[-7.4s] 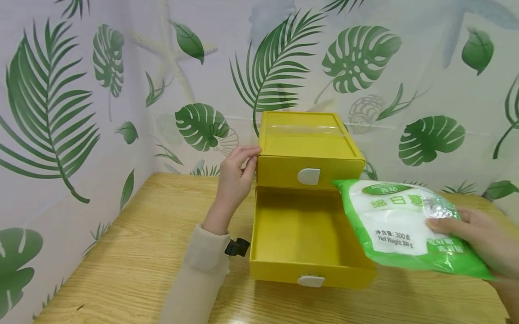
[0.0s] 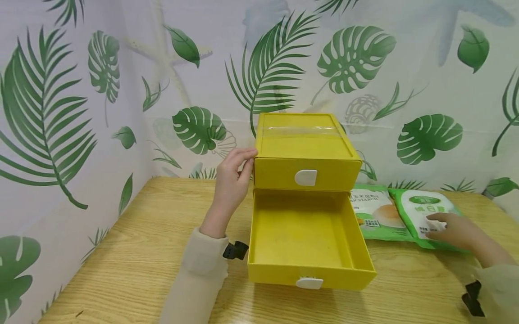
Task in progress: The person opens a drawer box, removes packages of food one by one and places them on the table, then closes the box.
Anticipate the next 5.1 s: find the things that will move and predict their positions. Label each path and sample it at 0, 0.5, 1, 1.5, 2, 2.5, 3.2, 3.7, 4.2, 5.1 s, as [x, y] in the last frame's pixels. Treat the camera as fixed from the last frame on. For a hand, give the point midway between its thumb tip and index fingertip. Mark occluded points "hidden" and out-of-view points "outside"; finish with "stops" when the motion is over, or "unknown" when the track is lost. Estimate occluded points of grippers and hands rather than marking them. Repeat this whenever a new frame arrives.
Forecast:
right hand: [419, 221] [415, 202] [414, 200] [400, 191] [389, 182] [376, 198] [340, 243] [327, 267] [318, 279] [311, 284]

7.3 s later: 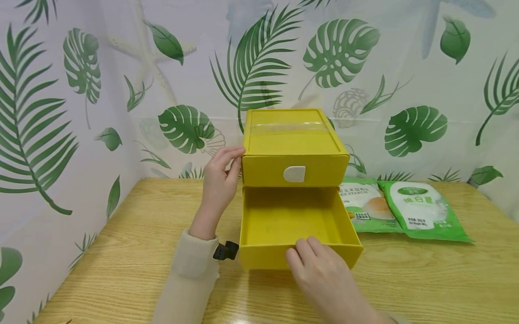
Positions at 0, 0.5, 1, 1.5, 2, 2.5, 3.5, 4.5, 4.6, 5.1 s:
yellow drawer with white handle: [297, 229] [296, 224] [296, 220] [296, 220] [296, 217] [295, 213] [293, 209] [292, 205] stops
right hand: [305, 248] [302, 240] [305, 235] [301, 230] [301, 226] [297, 221] [294, 214] [293, 208] stops

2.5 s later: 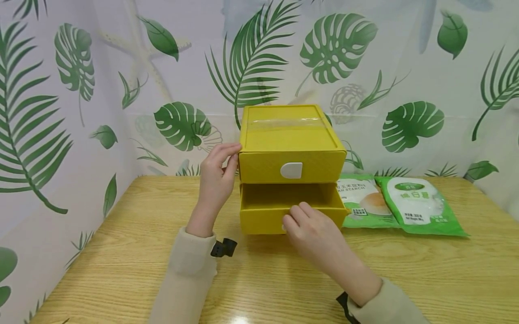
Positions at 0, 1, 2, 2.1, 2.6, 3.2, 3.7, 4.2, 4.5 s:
yellow drawer with white handle: [292, 210] [290, 207] [290, 202] [290, 202] [289, 200] stops
right hand: [295, 218] [291, 211] [291, 205] stops

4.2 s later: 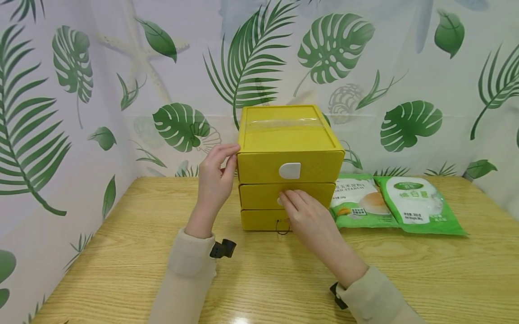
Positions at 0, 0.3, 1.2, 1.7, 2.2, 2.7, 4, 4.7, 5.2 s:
right hand: [290, 200] [289, 202] [286, 216] [289, 223] [289, 231] [296, 241] [293, 231] [295, 236] [293, 239]

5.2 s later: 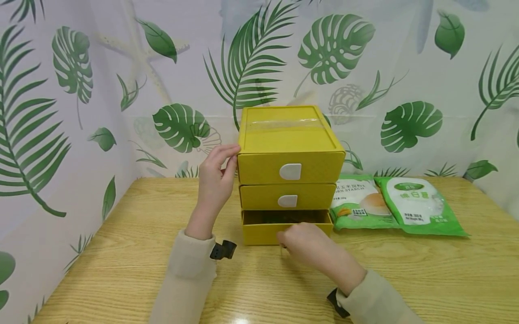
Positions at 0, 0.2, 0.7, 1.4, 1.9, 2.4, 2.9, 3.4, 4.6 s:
yellow drawer with black loop pull: [287, 228] [287, 228] [288, 229] [289, 233] [289, 236] [290, 237] [290, 241] [290, 245] [290, 252]
right hand: [293, 240] [295, 240] [293, 243] [294, 248] [293, 253] [295, 257] [297, 262] [298, 270] [298, 284]

